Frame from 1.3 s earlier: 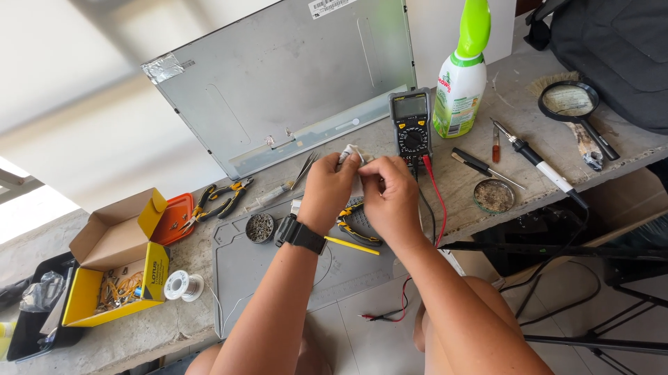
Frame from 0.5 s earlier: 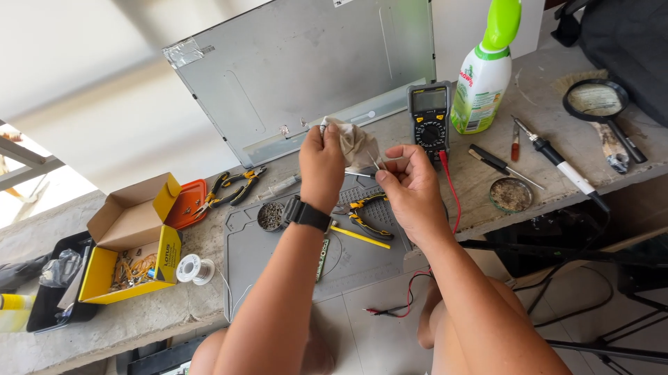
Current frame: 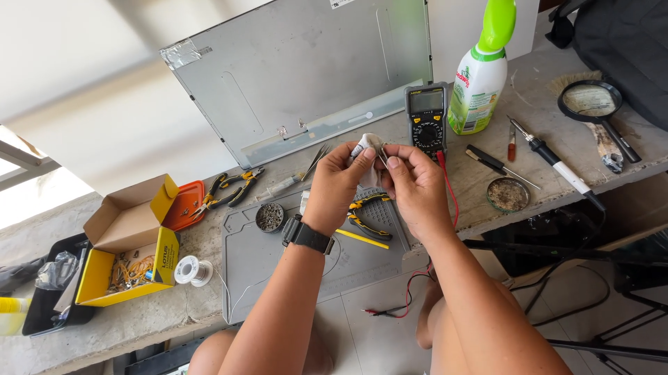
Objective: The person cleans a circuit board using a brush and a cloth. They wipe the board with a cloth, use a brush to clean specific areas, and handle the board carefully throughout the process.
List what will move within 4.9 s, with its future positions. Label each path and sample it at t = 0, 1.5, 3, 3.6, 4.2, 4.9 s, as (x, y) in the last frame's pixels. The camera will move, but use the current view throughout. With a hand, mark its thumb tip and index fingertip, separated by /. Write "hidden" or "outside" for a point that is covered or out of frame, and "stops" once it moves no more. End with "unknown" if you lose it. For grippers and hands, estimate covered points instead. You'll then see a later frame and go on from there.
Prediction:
crumpled white cloth: (367, 156) (351, 128) (377, 138) stops
long silver tweezers: (385, 160) (390, 158) (330, 230) (317, 228) (312, 247) (319, 235)
left hand: (374, 147)/(377, 146) (332, 114)/(334, 114) (311, 222)/(310, 222) (283, 226)/(287, 233) (291, 250)/(292, 247) (290, 245)/(289, 239)
right hand: (391, 158)/(385, 150) (392, 162)/(393, 154) (319, 235)/(317, 214) (313, 230)/(306, 219) (304, 253)/(299, 247) (317, 244)/(315, 229)

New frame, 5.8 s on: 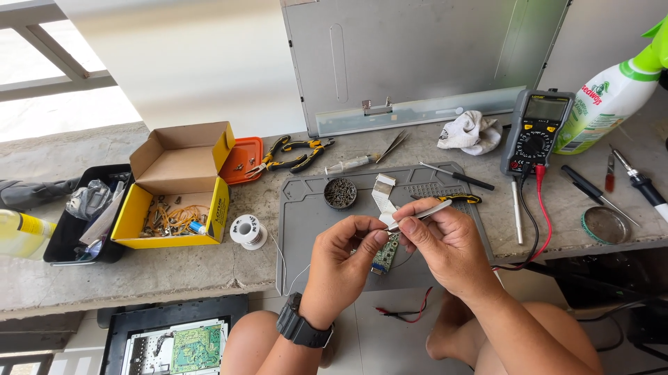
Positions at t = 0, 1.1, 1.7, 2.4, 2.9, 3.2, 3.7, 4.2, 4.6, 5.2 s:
long silver tweezers: (421, 216) (394, 219) (440, 190) (432, 215) (419, 223) (420, 219) (427, 209) (445, 211) (434, 213) (445, 201)
left hand: (384, 234)/(385, 235) (363, 242)/(365, 244) (325, 207)/(316, 247) (351, 240)/(344, 223) (326, 248)/(329, 250) (310, 231)/(312, 222) (336, 234)/(332, 230) (385, 279)/(360, 225) (378, 282)/(360, 226) (402, 295)/(381, 212)
right hand: (404, 221)/(396, 220) (380, 224)/(374, 225) (448, 178)/(436, 194) (428, 203)/(418, 225) (412, 214)/(410, 239) (415, 212)/(407, 235) (411, 215)/(410, 210) (435, 219)/(425, 224) (437, 210)/(412, 209) (427, 215)/(429, 202)

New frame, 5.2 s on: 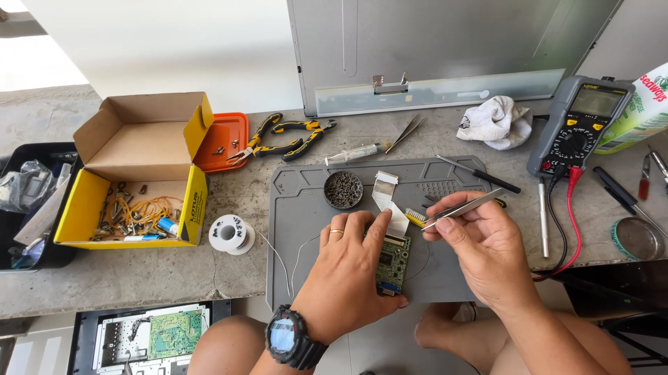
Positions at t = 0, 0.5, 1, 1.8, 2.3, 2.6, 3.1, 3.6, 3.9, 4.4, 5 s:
long silver tweezers: (464, 206) (508, 224) (491, 238) (481, 244) (476, 256) (487, 249) (504, 262) (503, 266) (501, 269) (492, 275) (511, 252)
small green circuit board: (386, 265) (408, 260) (414, 260) (411, 264) (410, 267) (409, 270) (416, 272) (421, 272) (424, 277) (421, 278) (426, 262)
white ribbon cable: (388, 203) (403, 196) (410, 202) (399, 201) (398, 209) (403, 202) (408, 204) (405, 202) (407, 205) (406, 207) (397, 201)
left hand: (407, 308)/(389, 215) (446, 306)/(397, 190) (449, 304)/(404, 201) (447, 307)/(399, 203) (438, 303)/(396, 205) (445, 310)/(397, 204) (450, 313)/(398, 207) (451, 310)/(404, 207) (464, 315)/(406, 208) (451, 313)/(408, 210) (446, 287)/(397, 202)
right hand: (442, 222)/(445, 205) (478, 229)/(489, 215) (459, 237)/(463, 230) (449, 239)/(457, 238) (442, 243)/(450, 244) (450, 243)/(461, 241) (469, 256)/(480, 252) (468, 259)/(478, 255) (466, 260)/(476, 256) (457, 262)/(472, 262) (478, 242)/(491, 235)

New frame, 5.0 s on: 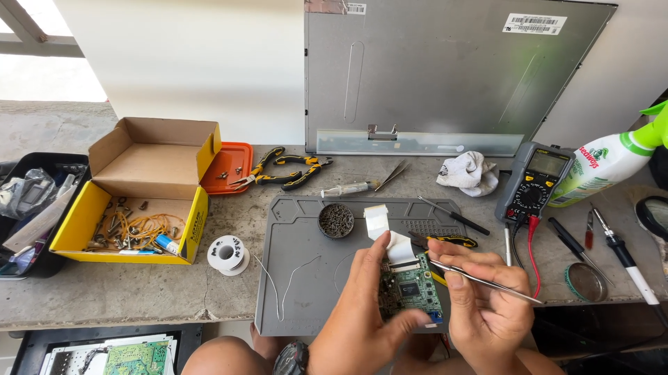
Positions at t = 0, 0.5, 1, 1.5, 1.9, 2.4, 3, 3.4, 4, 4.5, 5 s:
long silver tweezers: (483, 282) (446, 305) (434, 304) (428, 297) (427, 296) (425, 297) (423, 301) (418, 302) (416, 305) (421, 309) (421, 310)
small green circuit board: (409, 292) (394, 278) (383, 281) (385, 281) (384, 280) (384, 281) (379, 283) (376, 282) stops
white ribbon cable: (386, 233) (376, 235) (370, 237) (361, 240) (358, 241) (354, 242) (351, 244) (347, 248) (345, 251) (346, 244) (350, 250)
left hand: (428, 314)/(387, 234) (411, 284)/(370, 239) (400, 279)/(390, 233) (396, 310)/(379, 226) (402, 286)/(377, 229) (399, 288)/(378, 231) (397, 287)/(376, 233) (393, 286)/(370, 231) (391, 288)/(373, 235) (387, 285)/(369, 235) (390, 286)/(377, 237)
right hand: (456, 273)/(467, 267) (414, 294)/(433, 289) (405, 293)/(420, 293) (402, 285)/(417, 287) (402, 285)/(416, 285) (400, 287)/(413, 285) (399, 288)/(411, 288) (396, 290)/(406, 290) (395, 292)/(403, 293) (391, 288)/(394, 291) (396, 290)/(401, 292)

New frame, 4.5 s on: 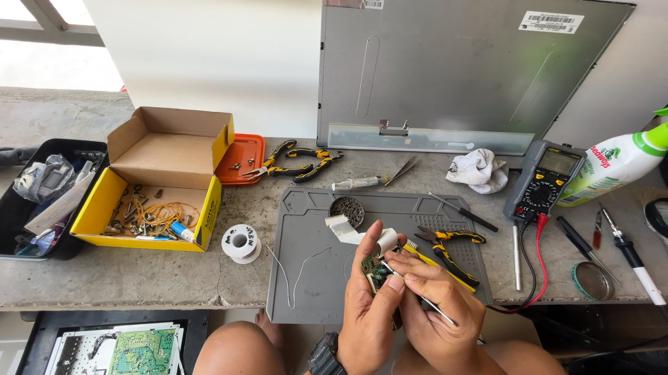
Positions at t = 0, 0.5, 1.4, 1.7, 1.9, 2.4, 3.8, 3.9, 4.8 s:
long silver tweezers: (429, 301) (430, 301) (458, 292) (456, 292) (452, 292) (449, 291) (499, 259) (494, 257) (464, 270)
small green circuit board: (378, 274) (382, 274) (388, 276) (390, 277) (389, 278) (386, 276) (392, 279) (391, 281) (403, 287)
white ribbon cable: (356, 235) (359, 242) (381, 225) (390, 235) (386, 233) (386, 234) (395, 238) (393, 236) (411, 227)
left hand: (395, 277)/(379, 228) (399, 277)/(386, 230) (407, 275)/(390, 223) (412, 273)/(398, 230) (413, 273)/(398, 231) (411, 269)/(401, 234) (417, 274)/(381, 215) (417, 280)/(377, 212) (424, 288)/(390, 211)
right hand: (400, 279)/(403, 282) (405, 281)/(410, 283) (430, 277)/(445, 279) (430, 279)/(445, 282) (426, 280)/(442, 282) (423, 279)/(440, 283) (484, 250)/(476, 248) (491, 248)/(471, 253) (424, 257)/(426, 250)

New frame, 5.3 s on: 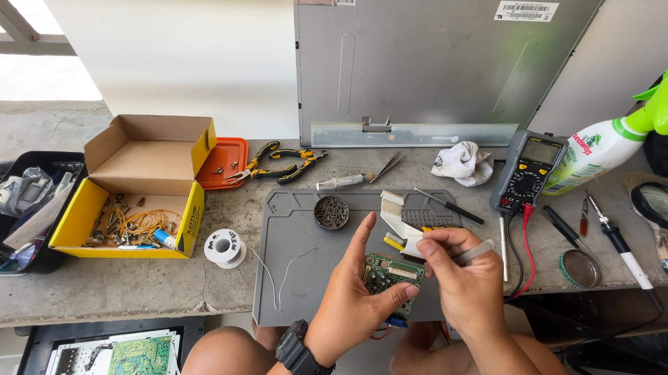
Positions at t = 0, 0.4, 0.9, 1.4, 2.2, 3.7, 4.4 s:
long silver tweezers: (464, 256) (473, 235) (486, 240) (485, 239) (486, 253) (484, 258) (476, 270)
small green circuit board: (394, 286) (381, 278) (382, 280) (382, 279) (376, 274) (356, 281) (359, 274)
white ribbon cable: (401, 223) (411, 208) (420, 221) (422, 221) (429, 211) (407, 256) (407, 268)
left hand: (413, 288)/(373, 212) (404, 276)/(368, 212) (404, 276)/(374, 216) (406, 280)/(388, 225) (405, 284)/(391, 243) (369, 284)/(364, 225) (381, 256)/(383, 243)
right hand: (424, 243)/(428, 238) (449, 236)/(439, 210) (466, 222)/(455, 217) (457, 229)/(451, 215) (440, 250)/(454, 225) (445, 245)/(443, 241) (435, 254)/(432, 255)

